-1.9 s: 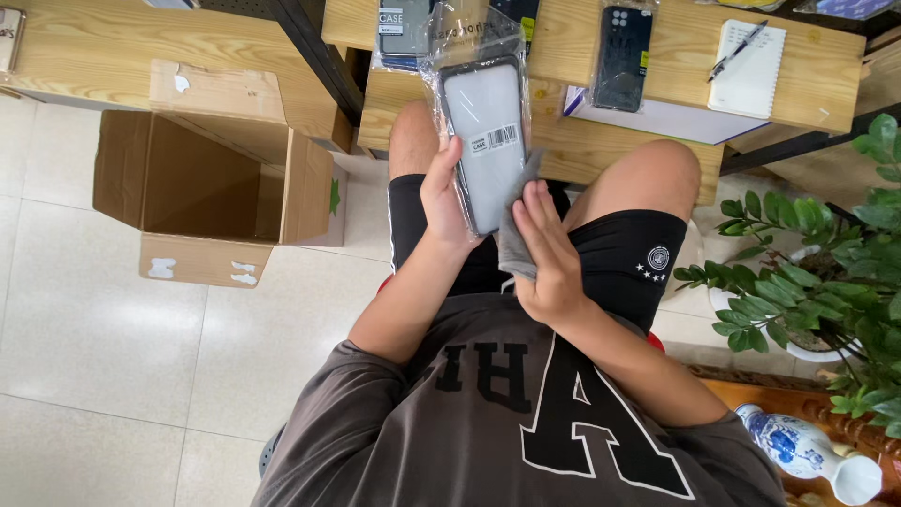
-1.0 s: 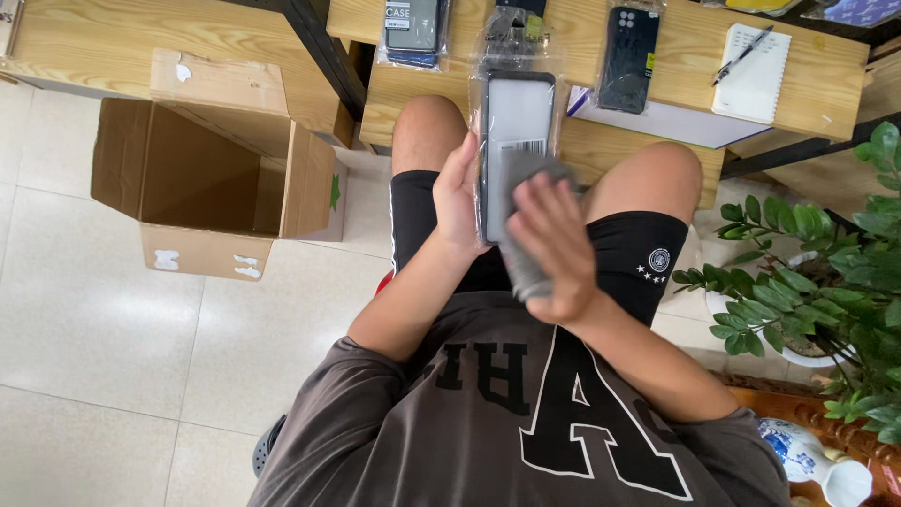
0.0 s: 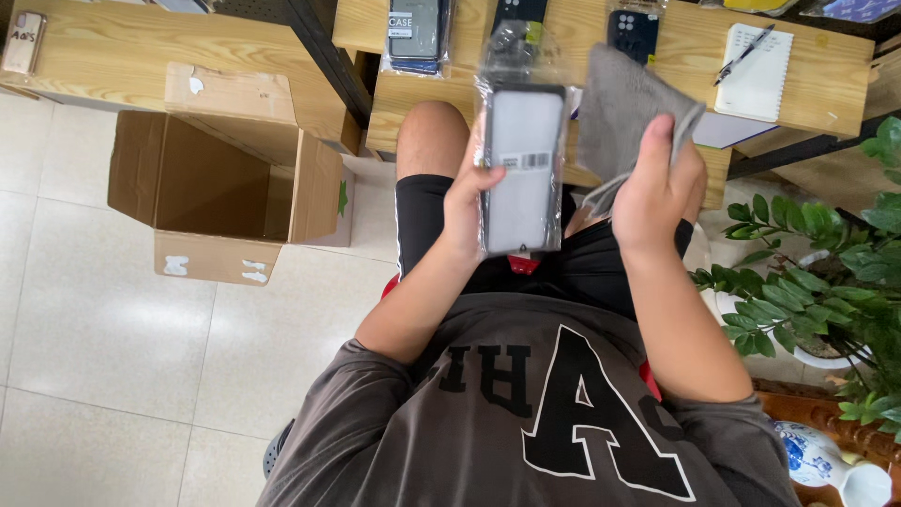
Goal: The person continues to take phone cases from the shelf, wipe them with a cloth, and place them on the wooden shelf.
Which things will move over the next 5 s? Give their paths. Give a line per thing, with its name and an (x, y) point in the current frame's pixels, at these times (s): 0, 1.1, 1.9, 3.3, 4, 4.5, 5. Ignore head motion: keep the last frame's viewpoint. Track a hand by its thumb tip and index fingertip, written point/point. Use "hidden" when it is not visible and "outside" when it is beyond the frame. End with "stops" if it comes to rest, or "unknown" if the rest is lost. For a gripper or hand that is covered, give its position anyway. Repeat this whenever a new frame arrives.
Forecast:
gray cleaning cloth: (626, 120) (621, 159) (591, 171) (629, 168) (610, 166) (563, 245) (575, 205)
bagged dark phone case with barcode sticker: (524, 169) (541, 208) (559, 203) (542, 214) (545, 227) (515, 187) (514, 133)
left hand: (512, 178)/(495, 107) (536, 191)/(544, 139) (558, 226)/(582, 162) (518, 156)/(547, 127) (527, 180)/(558, 129) (478, 133)/(463, 92) (486, 136)/(533, 114)
right hand: (633, 135)/(618, 89) (646, 163)/(639, 146) (609, 134)/(581, 144) (651, 177)/(644, 142) (627, 145)/(604, 142) (557, 210)/(547, 214) (588, 184)/(577, 171)

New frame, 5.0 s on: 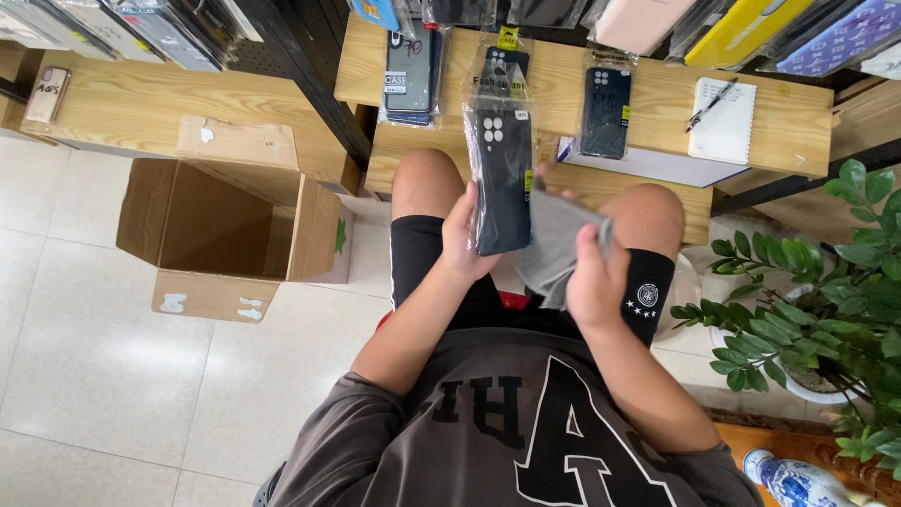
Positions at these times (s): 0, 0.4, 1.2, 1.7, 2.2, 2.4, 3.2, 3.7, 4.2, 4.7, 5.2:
gray cleaning cloth: (560, 242) (528, 150) (536, 268) (532, 258) (549, 261) (538, 279) (537, 264) (534, 240) (533, 240) (528, 242) (527, 244)
bagged dark phone case with barcode sticker: (503, 176) (510, 219) (480, 184) (504, 189) (512, 204) (519, 186) (524, 186) (603, 114) (614, 101) stops
left hand: (477, 178)/(520, 158) (498, 220)/(527, 222) (447, 203)/(479, 154) (503, 239)/(501, 174) (476, 204)/(501, 170) (489, 187)/(507, 175) (501, 185)/(508, 180) (598, 105)/(588, 96) (597, 95)/(571, 57) (527, 116)/(490, 61) (528, 118)/(494, 71)
right hand: (571, 223)/(561, 211) (493, 210)/(480, 166) (552, 239)/(543, 239) (546, 242)/(546, 242) (551, 248)/(541, 261) (548, 243)/(540, 255) (544, 231)/(536, 243) (541, 232)/(551, 254) (544, 232)/(550, 255) (536, 231)/(543, 253) (536, 231)/(527, 243)

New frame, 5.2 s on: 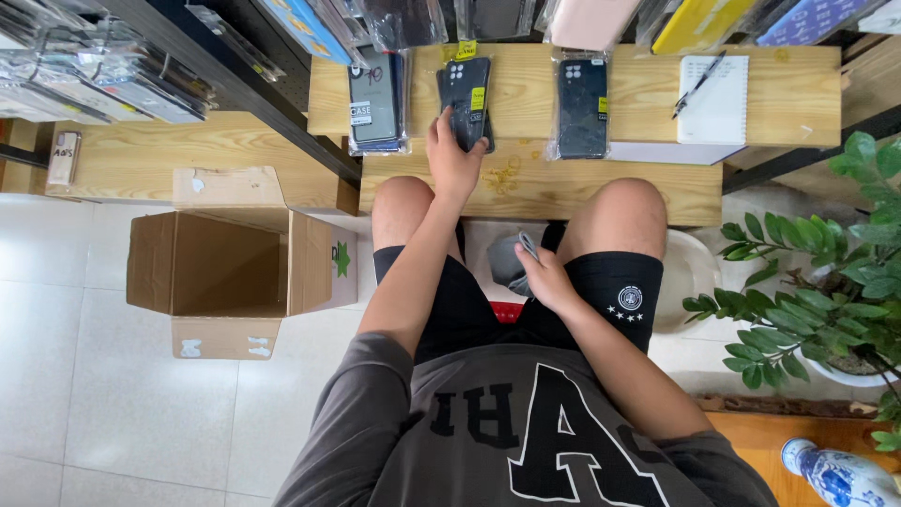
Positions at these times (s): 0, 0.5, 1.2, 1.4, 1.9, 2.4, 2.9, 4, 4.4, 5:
gray cleaning cloth: (511, 262) (514, 259) (519, 257) (539, 241) (585, 249) (546, 233) hidden hidden (514, 265) (524, 248)
bagged black phone case with yellow tag: (469, 104) (503, 119) (497, 139) (499, 180) (550, 216) (533, 237) (493, 243) (483, 215) (492, 204) (470, 210)
left hand: (490, 138)/(447, 97) (517, 167)/(490, 128) (505, 205)/(473, 154) (520, 235)/(464, 192) (511, 246)/(496, 214) (495, 273)/(484, 260) (461, 254)/(458, 236) (468, 218)/(456, 227) (453, 202)/(465, 200) (458, 212)/(453, 168)
right hand: (517, 249)/(512, 260) (521, 248)/(518, 265) (529, 244)/(522, 252) (550, 233)/(537, 234) (582, 246)/(575, 250) (559, 222)/(554, 214) (537, 227)/(528, 223) (521, 230)/(516, 221) (529, 230)/(533, 219) (528, 228)/(527, 226)

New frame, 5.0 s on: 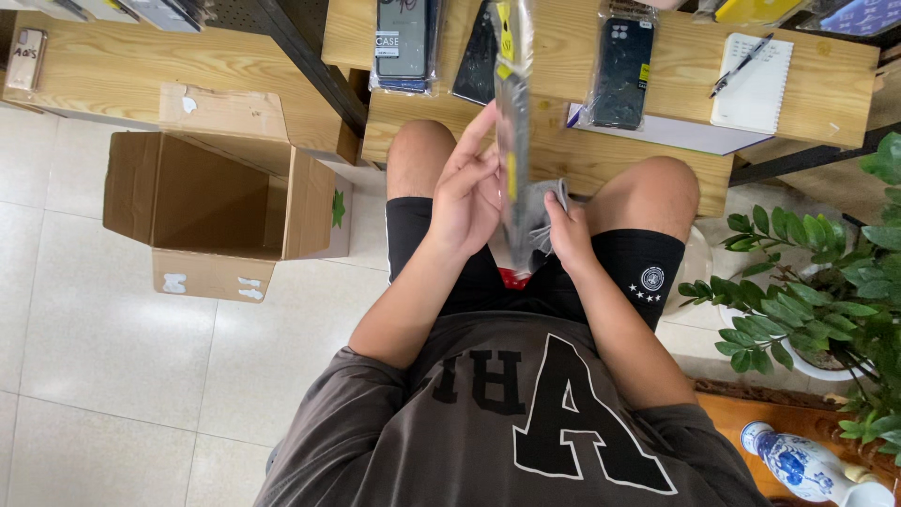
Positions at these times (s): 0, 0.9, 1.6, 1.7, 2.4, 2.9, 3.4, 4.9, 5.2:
gray cleaning cloth: (542, 214) hidden (633, 168) (664, 157) (520, 198) (514, 246) (529, 150) (494, 230) (494, 260)
bagged black phone case with yellow tag: (512, 162) (537, 201) (534, 185) (546, 197) (522, 177) (473, 163) (508, 216) (503, 164) (481, 161)
left hand: (497, 163)/(497, 114) (518, 191)/(532, 136) (527, 186)/(540, 155) (525, 195)/(528, 171) (482, 168)/(489, 120) (448, 141)/(457, 109) (481, 183)/(522, 167) (459, 158)/(529, 146) (441, 157)/(444, 113)
right hand: (550, 194)/(547, 192) (551, 197)/(538, 197) (659, 195)/(682, 177) (678, 206)/(726, 191) (491, 254)/(484, 211) (531, 267)/(511, 236) (512, 192)/(509, 139) (468, 294)/(451, 246) (490, 308)/(466, 272)

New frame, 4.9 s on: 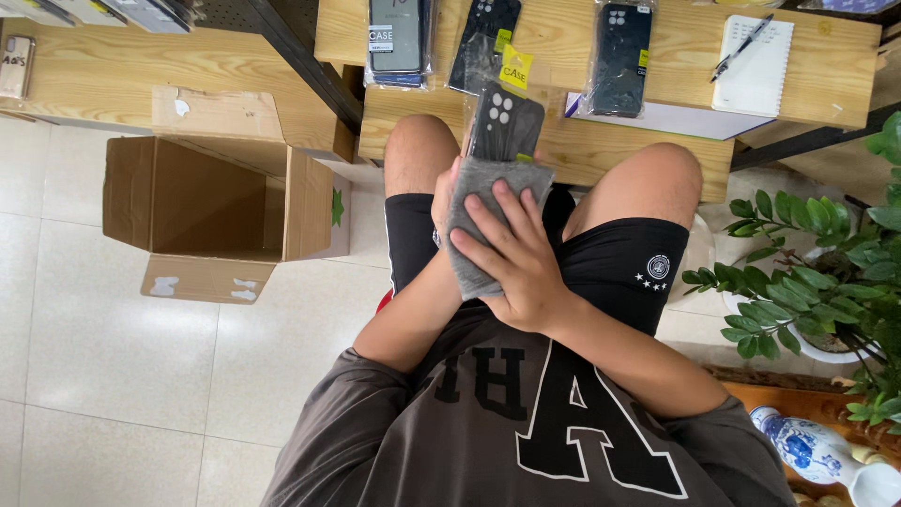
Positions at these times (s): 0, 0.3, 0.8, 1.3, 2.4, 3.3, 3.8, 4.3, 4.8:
gray cleaning cloth: (493, 223) (494, 253) (543, 143) (500, 225) (549, 213) (620, 176) (589, 178) (555, 209) (590, 156)
bagged black phone case with yellow tag: (500, 155) (477, 153) (517, 196) (494, 169) (502, 131) (520, 164) (545, 186) (533, 173) (538, 198)
left hand: (455, 150)/(526, 136) (437, 150)/(439, 105) (492, 224)/(512, 155) (471, 181)/(477, 102) (481, 155)/(476, 123) (510, 189)/(498, 166) (553, 198)/(561, 185) (541, 193)/(547, 178) (544, 206)/(546, 210)
right hand: (469, 287)/(450, 240) (491, 301)/(466, 266) (530, 206)/(527, 128) (488, 281)/(469, 237) (572, 204)/(561, 192) (639, 189)/(640, 165) (587, 189)/(599, 143) (553, 210)/(568, 172) (555, 210)/(553, 163)

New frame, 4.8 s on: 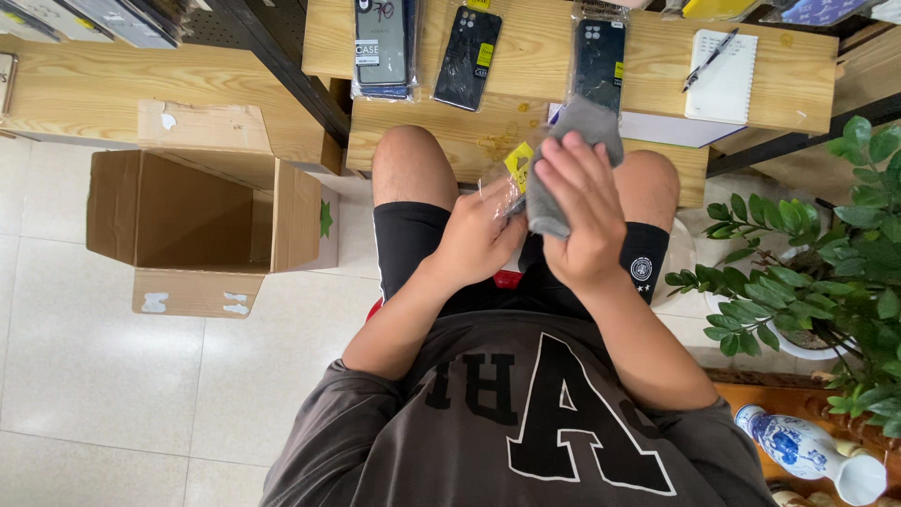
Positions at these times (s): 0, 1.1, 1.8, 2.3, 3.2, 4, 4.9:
gray cleaning cloth: (572, 162) (566, 174) (546, 193) (583, 203) (537, 218) (534, 138) (527, 204)
bagged black phone case with yellow tag: (524, 204) (538, 216) (517, 260) (517, 216) (486, 155) (520, 219) (490, 166)
left hand: (530, 211)/(532, 215) (547, 223)/(561, 190) (511, 235)/(547, 229) (514, 192)/(501, 140) (452, 147)/(499, 139) (508, 190)/(528, 152) (439, 167)/(479, 135)
right hand: (540, 214)/(537, 169) (572, 177)/(547, 141) (494, 238)/(485, 191) (597, 177)/(573, 166) (527, 309)/(510, 232) (516, 164)/(517, 103) (512, 241)/(520, 186)

